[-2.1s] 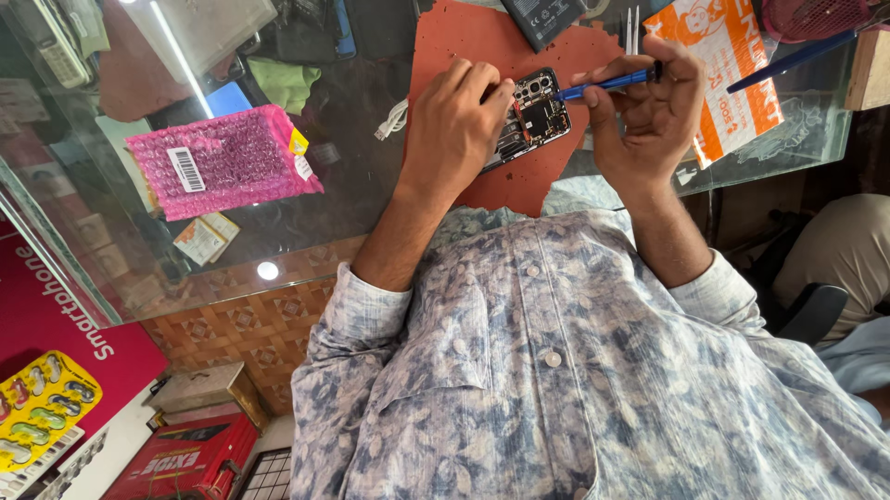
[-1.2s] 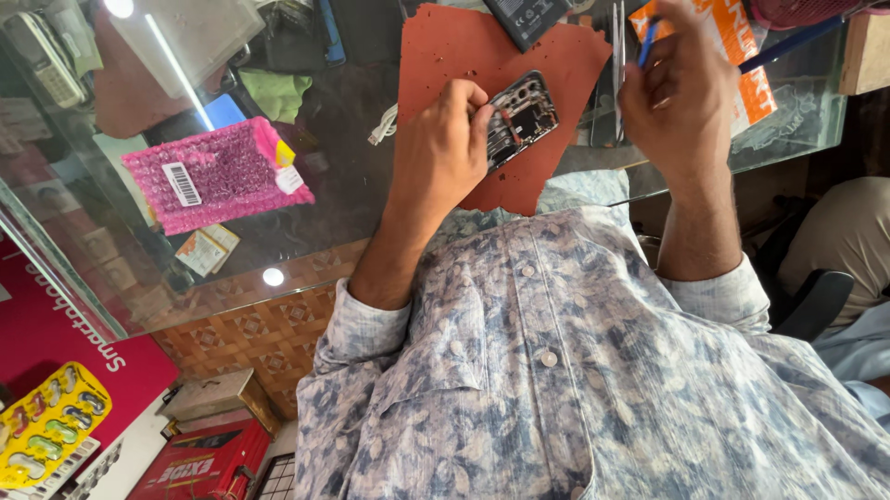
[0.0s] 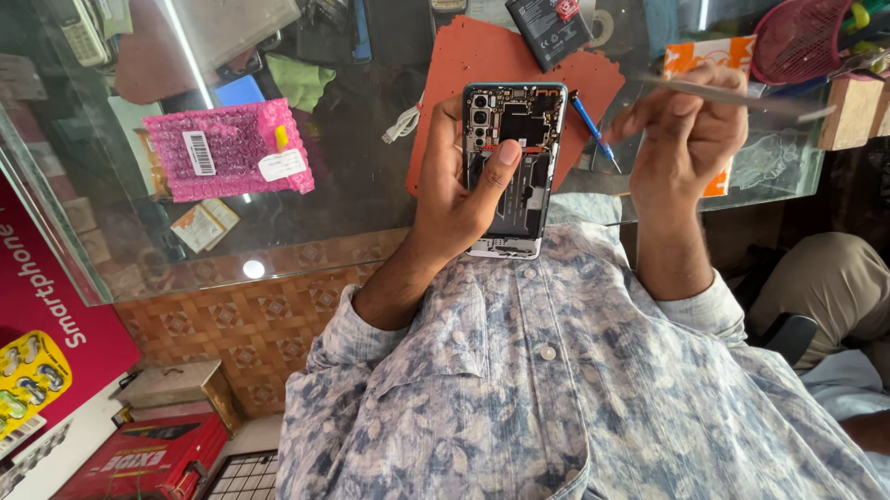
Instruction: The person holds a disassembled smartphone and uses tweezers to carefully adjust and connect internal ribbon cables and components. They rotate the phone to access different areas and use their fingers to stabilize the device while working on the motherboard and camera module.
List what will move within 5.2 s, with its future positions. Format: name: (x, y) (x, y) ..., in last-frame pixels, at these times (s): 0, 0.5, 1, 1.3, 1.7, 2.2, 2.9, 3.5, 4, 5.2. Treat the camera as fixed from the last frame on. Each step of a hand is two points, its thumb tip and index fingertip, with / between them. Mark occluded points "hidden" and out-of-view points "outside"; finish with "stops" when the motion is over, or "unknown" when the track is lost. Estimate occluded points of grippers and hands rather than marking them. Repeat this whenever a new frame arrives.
opened smartphone: (509, 169) (517, 183) (525, 208) (537, 217) (546, 222) (540, 217) (540, 212) (544, 201) (532, 162) (531, 152)
metal tweezers: (730, 97) (732, 149) (694, 213) (739, 144) (719, 141) (731, 108) (710, 98) (720, 103) (606, 206) (591, 203)
left hand: (510, 147)/(497, 109) (517, 164)/(506, 107) (527, 191)/(517, 136) (538, 204)/(534, 156) (545, 214)/(546, 167) (539, 207)/(544, 168) (533, 204)/(541, 153) (542, 193)/(538, 154) (539, 178)/(514, 112) (542, 171)/(519, 107)
right hand: (687, 104)/(678, 94) (666, 140)/(702, 117) (617, 165)/(646, 153) (662, 144)/(658, 140) (669, 158)/(658, 149) (652, 149)/(644, 144) (650, 144)/(646, 147) (677, 125)/(668, 129) (546, 156)/(597, 129) (547, 142)/(598, 113)

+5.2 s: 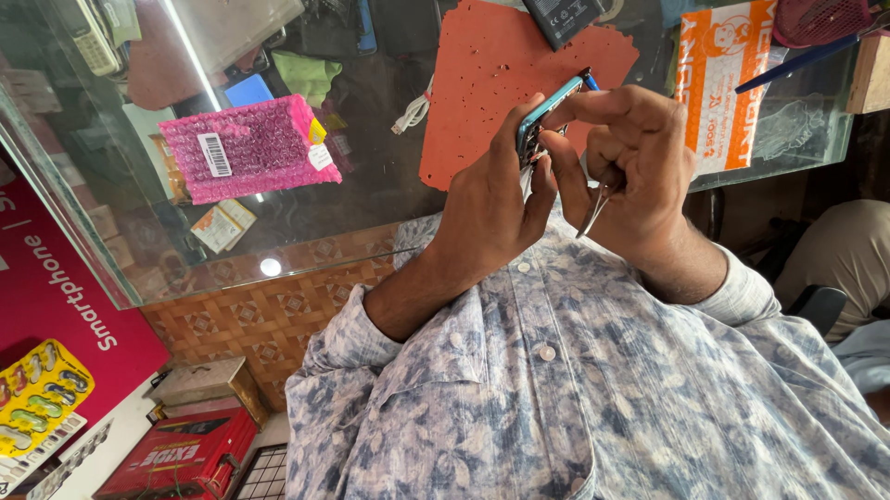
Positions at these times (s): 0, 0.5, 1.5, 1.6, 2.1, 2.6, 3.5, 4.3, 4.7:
metal tweezers: (597, 206) (596, 191) (590, 182) (589, 186) (585, 192) (578, 184) (598, 120) (562, 145) (564, 157)
left hand: (548, 162)/(522, 95) (550, 161)/(527, 96) (555, 161)/(538, 99) (550, 161)/(534, 99) (549, 162)/(534, 100) (552, 163)/(539, 103) (548, 153)/(522, 80) (549, 160)/(526, 86) (554, 170)/(534, 91)
right hand: (553, 132)/(607, 101) (562, 125)/(619, 80) (565, 122)/(622, 79) (566, 124)/(626, 73) (566, 132)/(625, 66) (567, 131)/(623, 59) (550, 151)/(546, 129) (567, 147)/(560, 129) (578, 153)/(564, 141)

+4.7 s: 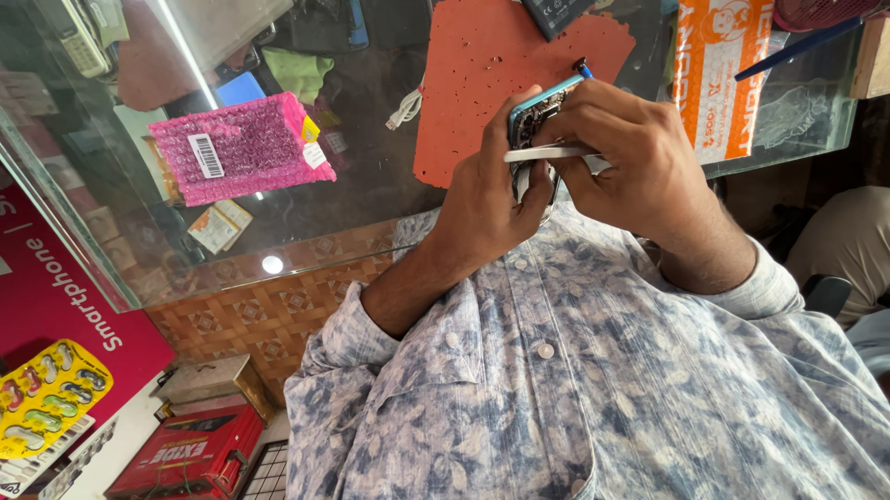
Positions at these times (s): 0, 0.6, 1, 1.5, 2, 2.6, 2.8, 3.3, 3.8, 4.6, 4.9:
opened smartphone: (531, 153) (536, 193) (540, 213) (540, 219) (542, 214) (547, 217) (545, 216) (542, 215) (528, 186) (514, 141) (515, 142)
metal tweezers: (553, 153) (726, 109) (655, 167) (638, 176) (657, 185) (631, 196) (641, 180) (647, 179) (713, 139) (644, 75) (639, 79)
left hand: (545, 166)/(520, 87) (540, 175)/(527, 99) (553, 191)/(527, 93) (547, 199)/(521, 106) (550, 197)/(518, 104) (550, 198)/(511, 107) (548, 199)/(511, 106) (547, 199)/(514, 108) (538, 180)/(508, 95) (521, 128)/(499, 67) (521, 125)/(497, 65)
right hand: (568, 149)/(552, 137) (662, 123)/(689, 95) (600, 169)/(636, 149) (598, 181)/(618, 162) (602, 187)/(637, 167) (593, 196)/(629, 174) (623, 184)/(654, 158) (600, 195)/(623, 160) (680, 142)/(698, 118) (591, 75)/(615, 68) (591, 76)/(615, 69)

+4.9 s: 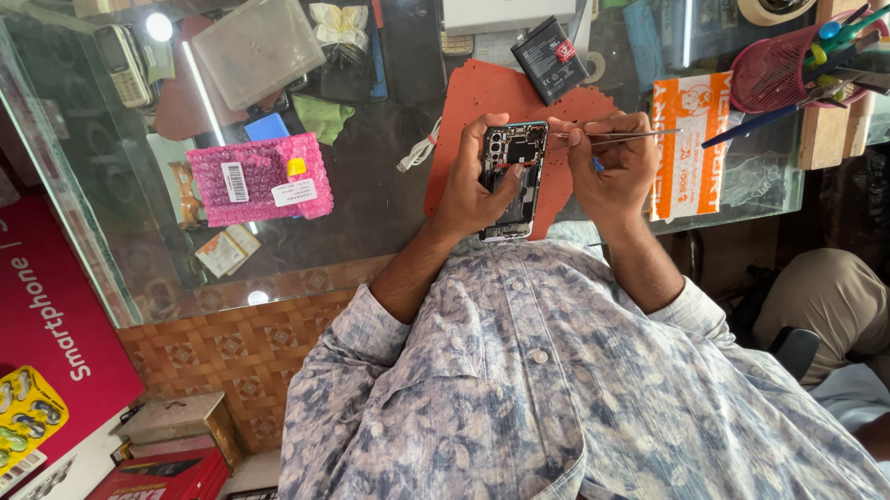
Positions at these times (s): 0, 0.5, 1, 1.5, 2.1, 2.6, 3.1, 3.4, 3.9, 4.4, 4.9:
metal tweezers: (615, 135) (598, 132) (609, 100) (608, 105) (606, 106) (608, 105) (611, 101) (615, 102) (617, 106) (607, 107) (573, 95)
left hand: (519, 167)/(501, 118) (519, 171)/(501, 119) (524, 178)/(510, 124) (518, 186)/(513, 131) (527, 182)/(513, 129) (524, 179)/(508, 124) (519, 175)/(511, 124) (521, 172)/(513, 129) (518, 176)/(519, 138) (529, 174)/(528, 130) (514, 172)/(509, 116)
right hand: (577, 131)/(595, 126) (571, 127)/(587, 124) (578, 116)/(584, 105) (578, 118)/(588, 110) (576, 116)/(584, 110) (576, 114)/(589, 107) (577, 112)/(590, 107) (579, 114)/(592, 109) (577, 119)/(592, 111) (610, 94)/(587, 94) (569, 160)/(584, 147)

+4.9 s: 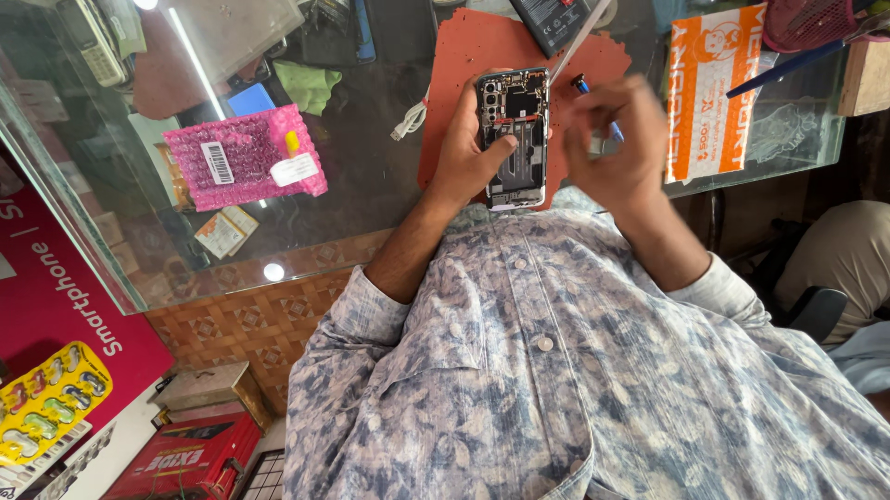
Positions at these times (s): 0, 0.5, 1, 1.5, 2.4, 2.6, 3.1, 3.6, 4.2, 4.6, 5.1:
opened smartphone: (513, 139) (518, 135) (515, 136) (517, 143) (525, 200) (526, 211) (516, 203) (519, 204) (516, 205) (517, 200) (517, 211)
metal tweezers: (577, 42) (571, 35) (563, 35) (585, 44) (667, 76) (680, 99) (714, 98) (697, 183) (665, 204) (674, 182) (677, 168)
left hand: (513, 137)/(504, 72) (514, 139)/(503, 72) (512, 115)/(502, 73) (526, 131)/(508, 73) (539, 185)/(524, 107) (536, 205)/(522, 126) (527, 199)/(503, 117) (528, 202)/(500, 128) stops
right hand: (574, 120)/(590, 105) (534, 125)/(539, 86) (532, 127)/(527, 97) (584, 37)/(583, 36) (612, 108)/(613, 107) (616, 130)/(614, 131) (652, 133)/(653, 126) (606, 176)/(618, 171) (579, 174)/(594, 171) (597, 166)/(605, 166) (596, 178)/(602, 168)

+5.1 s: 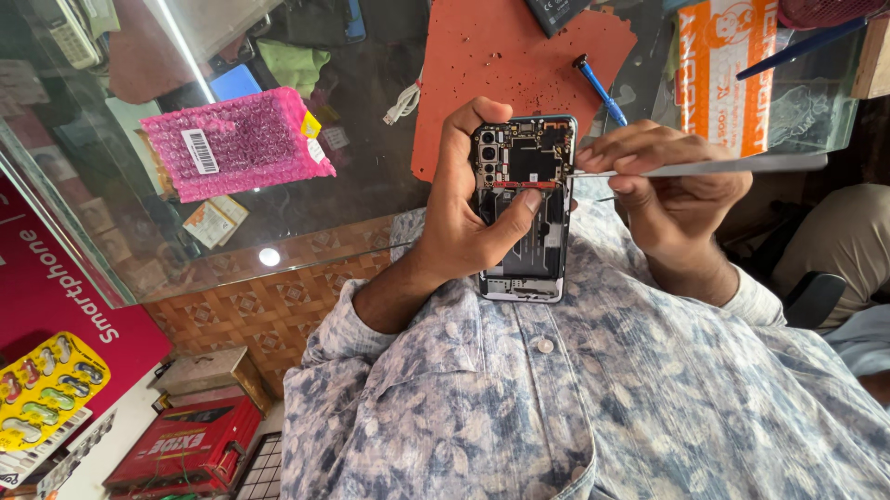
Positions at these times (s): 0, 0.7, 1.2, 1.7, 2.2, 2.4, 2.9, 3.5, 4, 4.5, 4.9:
opened smartphone: (526, 208) (536, 217) (540, 217) (543, 219) (542, 219) (543, 218) (542, 216) (546, 218) (542, 203) stops
metal tweezers: (702, 168) (715, 168) (724, 174) (722, 174) (722, 172) (723, 172) (724, 197) (727, 261) (720, 133) (727, 129) (722, 187)
left hand: (533, 194)/(504, 119) (545, 204)/(515, 107) (532, 203)/(515, 111) (529, 212)/(512, 111) (527, 214)/(511, 111) (527, 214)/(513, 112) (530, 209)/(515, 109) (533, 213)/(525, 125) (530, 188)/(510, 99) (540, 182)/(517, 96) (539, 195)/(518, 105)
right hand: (613, 176)/(620, 165) (648, 188)/(661, 168) (657, 195)/(670, 169) (657, 193)/(670, 171) (657, 188)/(672, 170) (657, 188)/(672, 170) (649, 201)/(667, 180) (639, 224)/(656, 220) (634, 142)/(637, 134) (630, 141)/(651, 129) (653, 182)/(673, 163)

